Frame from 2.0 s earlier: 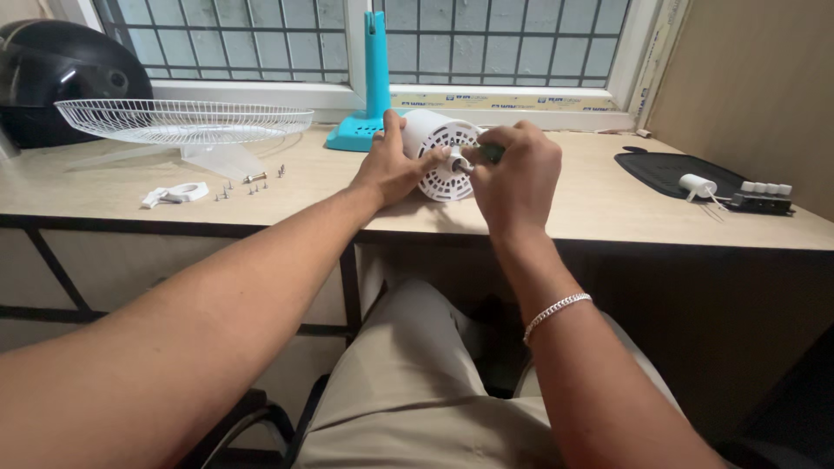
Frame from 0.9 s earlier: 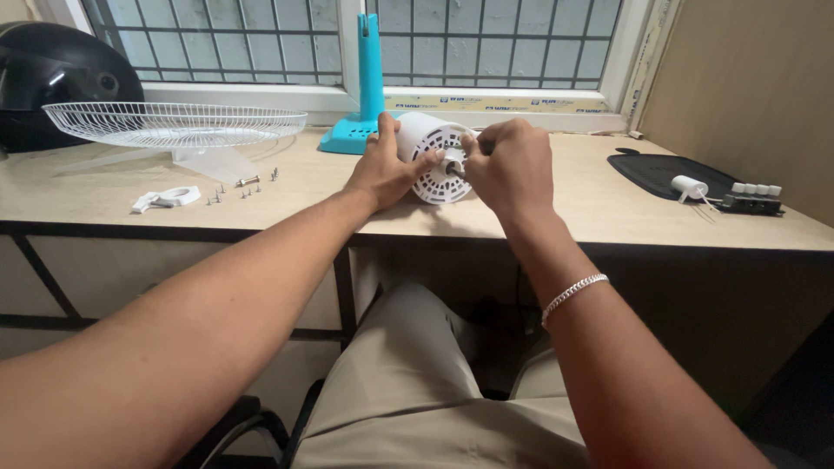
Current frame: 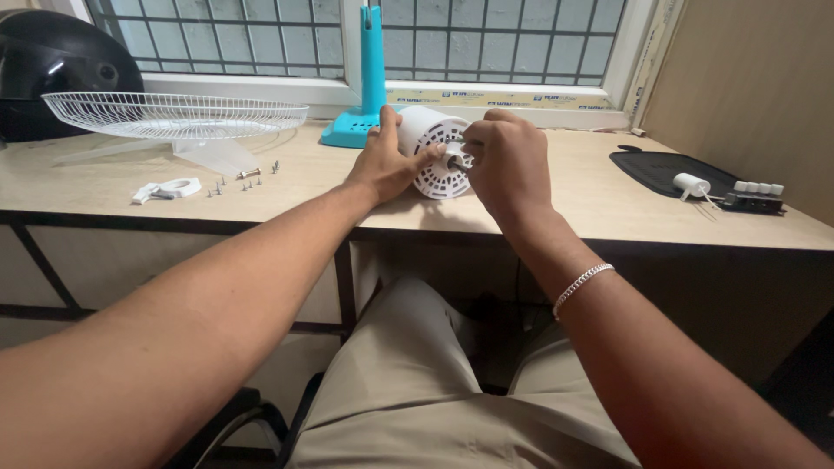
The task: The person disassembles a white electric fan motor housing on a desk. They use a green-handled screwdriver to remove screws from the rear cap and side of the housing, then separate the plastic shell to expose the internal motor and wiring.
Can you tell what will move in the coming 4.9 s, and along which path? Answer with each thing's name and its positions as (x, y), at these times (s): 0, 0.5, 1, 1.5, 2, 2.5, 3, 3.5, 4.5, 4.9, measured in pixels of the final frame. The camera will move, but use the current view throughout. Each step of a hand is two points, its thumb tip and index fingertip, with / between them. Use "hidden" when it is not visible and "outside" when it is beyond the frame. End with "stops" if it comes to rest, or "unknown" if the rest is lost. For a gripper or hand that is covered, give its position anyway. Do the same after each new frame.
green-handled screwdriver: (470, 146) (466, 145) (479, 150) (473, 146) (474, 147) (476, 147) (499, 137) (523, 128) (467, 127) (461, 124)
left hand: (445, 151)/(397, 114) (448, 152)/(399, 114) (447, 154)/(399, 114) (451, 153)/(402, 110) (447, 151)/(398, 112) (446, 152)/(399, 115) (429, 150)/(373, 116) (437, 138)/(425, 184) (439, 166)/(440, 176) (440, 156)/(437, 181)
right hand: (467, 145)/(465, 139) (462, 137)/(467, 141) (472, 147)/(466, 144) (471, 148)/(469, 140) (465, 141)/(467, 142) (466, 149)/(469, 143) (502, 137)/(492, 154) (486, 139)/(500, 122) (448, 144)/(469, 132) (451, 144)/(469, 136)

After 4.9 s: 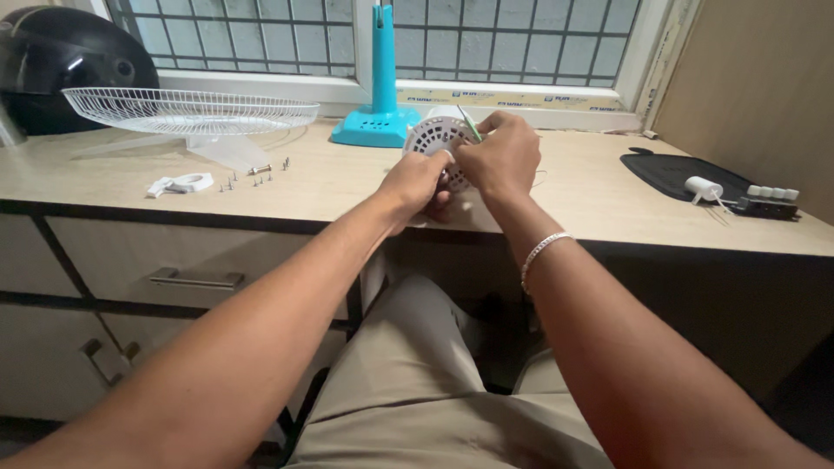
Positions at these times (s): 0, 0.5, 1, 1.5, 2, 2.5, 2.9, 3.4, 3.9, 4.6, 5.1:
green-handled screwdriver: (470, 125) (487, 140) (486, 154) (482, 147) hidden hidden hidden hidden hidden (475, 154) (477, 153)
left hand: (448, 157)/(446, 181) (452, 154)/(450, 181) (446, 158)/(459, 175) (454, 159)/(467, 176) (452, 156)/(468, 175) (454, 156)/(468, 173) (453, 158)/(467, 178) (454, 158)/(469, 177) (455, 159)/(468, 178) (455, 160)/(463, 184) (456, 159)/(469, 177)
right hand: (460, 145)/(478, 138) (460, 152)/(480, 153) (482, 155)/(478, 147) (478, 151)/(476, 145) (473, 154)/(473, 148) (471, 152)/(473, 147) (475, 149)/(477, 145) (476, 149)/(475, 148) (477, 143)/(484, 151) (472, 162)/(472, 145) (472, 135)/(484, 143)

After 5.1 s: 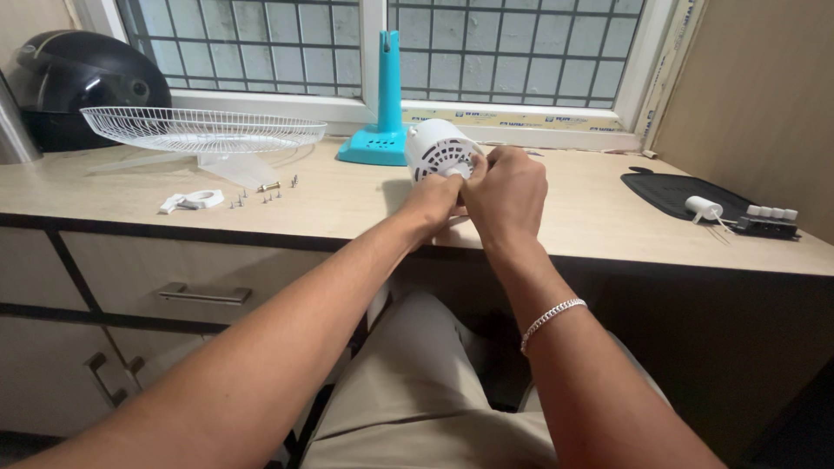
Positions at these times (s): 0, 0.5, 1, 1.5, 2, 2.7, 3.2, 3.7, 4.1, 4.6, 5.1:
white fan motor housing: (442, 154) (443, 153) (444, 154) (443, 154) (444, 155) (443, 154) (448, 164) (465, 173) stops
green-handled screwdriver: (479, 170) (482, 170) (480, 172) (487, 169) (489, 170) (491, 170) (546, 150) (561, 156) (557, 159) (523, 154) (523, 152)
left hand: (458, 175)/(471, 193) (460, 176)/(469, 194) (457, 174)/(466, 198) (458, 176)/(468, 195) (456, 176)/(468, 196) (459, 174)/(469, 198) (450, 180)/(448, 203) (426, 171)/(425, 194) (443, 163)/(438, 159) (439, 164)/(435, 160) (437, 165)/(421, 162)
right hand: (474, 153)/(485, 160) (474, 168)/(480, 162) (479, 174)/(474, 164) (475, 158)/(480, 164) (473, 152)/(486, 158) (477, 168)/(483, 160) (541, 148)/(527, 175) (555, 145)/(538, 177) (552, 152)/(533, 185) (523, 156)/(506, 185) (522, 159)/(507, 187)

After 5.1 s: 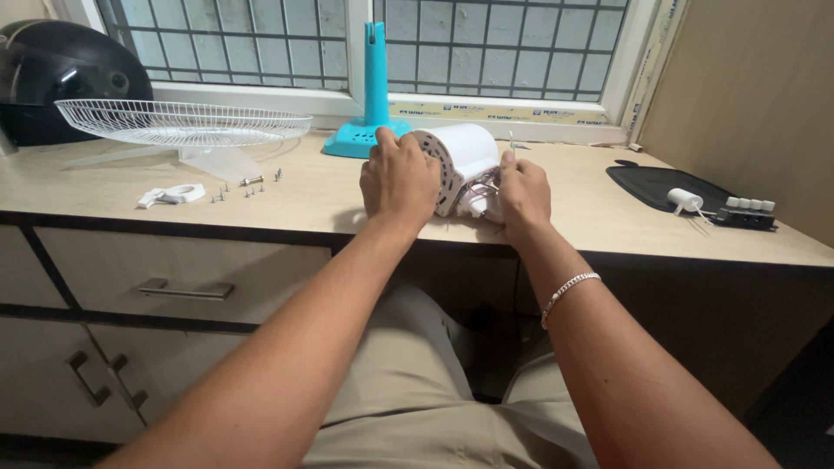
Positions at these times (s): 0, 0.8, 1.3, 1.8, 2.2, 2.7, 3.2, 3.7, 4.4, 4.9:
white fan motor housing: (456, 168) (459, 166) (475, 155) (459, 151) stops
green-handled screwdriver: (511, 145) (555, 150) (532, 157) (524, 154) (498, 160) (499, 154) (525, 169) stops
left hand: (425, 157)/(409, 155) (433, 167)/(439, 171) (486, 164)/(495, 198) (483, 161)/(488, 181) (473, 169)/(481, 172) (471, 170)/(465, 168) (476, 159)/(487, 170) (484, 163)/(500, 171) stops
right hand: (511, 151)/(496, 179) (545, 142)/(534, 155) (519, 163)/(510, 165) (520, 157)/(525, 166) (509, 160)/(506, 178) (509, 150)/(506, 170) (502, 149)/(514, 157) (507, 150)/(512, 164) (506, 153)/(513, 161) (508, 155)/(521, 166)

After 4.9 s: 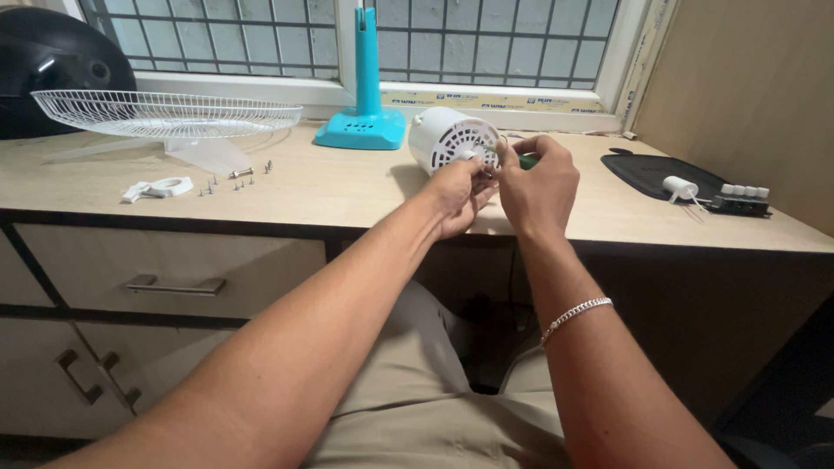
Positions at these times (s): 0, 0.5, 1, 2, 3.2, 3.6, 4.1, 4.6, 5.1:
white fan motor housing: (455, 143) (455, 143) (455, 143) (455, 143) (456, 144) (457, 144) (456, 145) (455, 144) (436, 150)
green-handled screwdriver: (523, 160) (500, 154) (513, 155) (507, 153) (496, 150) (503, 156) (496, 157) (510, 160) (532, 154)
left hand: (479, 156)/(494, 165) (479, 157)/(492, 165) (479, 158)/(496, 161) (483, 159)/(497, 157) (482, 160)/(499, 163) (485, 159)/(502, 158) (480, 160)/(498, 165) (481, 162)/(497, 163) (420, 153)/(415, 173)
right hand: (501, 144)/(514, 156) (510, 137)/(515, 162) (500, 149)/(511, 150) (495, 155)/(495, 148) (504, 134)/(511, 144) (493, 160)/(496, 150) (504, 132)/(514, 155) (500, 157)/(505, 145) (517, 163)/(524, 161)

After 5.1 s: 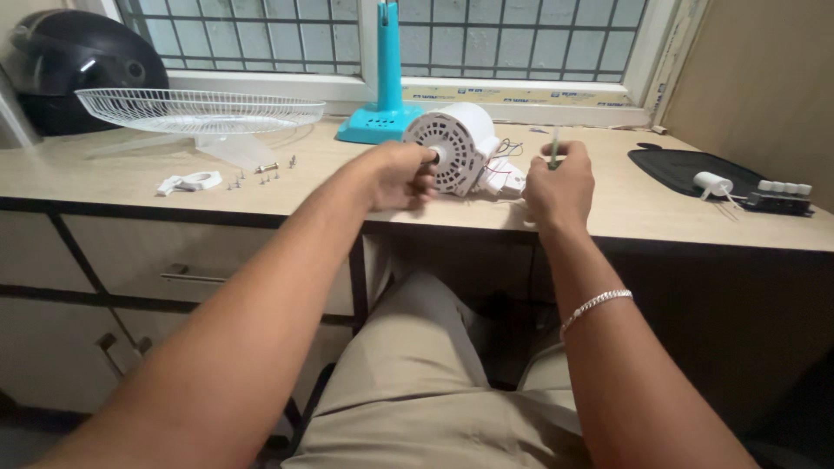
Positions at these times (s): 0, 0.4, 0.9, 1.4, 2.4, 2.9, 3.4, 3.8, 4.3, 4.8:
green-handled screwdriver: (554, 152) (522, 140) (507, 145) stops
left hand: (439, 152)/(434, 172) (419, 132)/(422, 128) (427, 140)/(426, 138) (429, 139)/(419, 138) (425, 142)/(421, 116) (431, 136)/(420, 130) (425, 132)/(416, 135) (425, 144)/(427, 140) (426, 158)/(412, 138) (433, 138)/(408, 141)
right hand: (538, 162)/(545, 160) (518, 137)/(516, 155) (508, 139)/(502, 159) stops

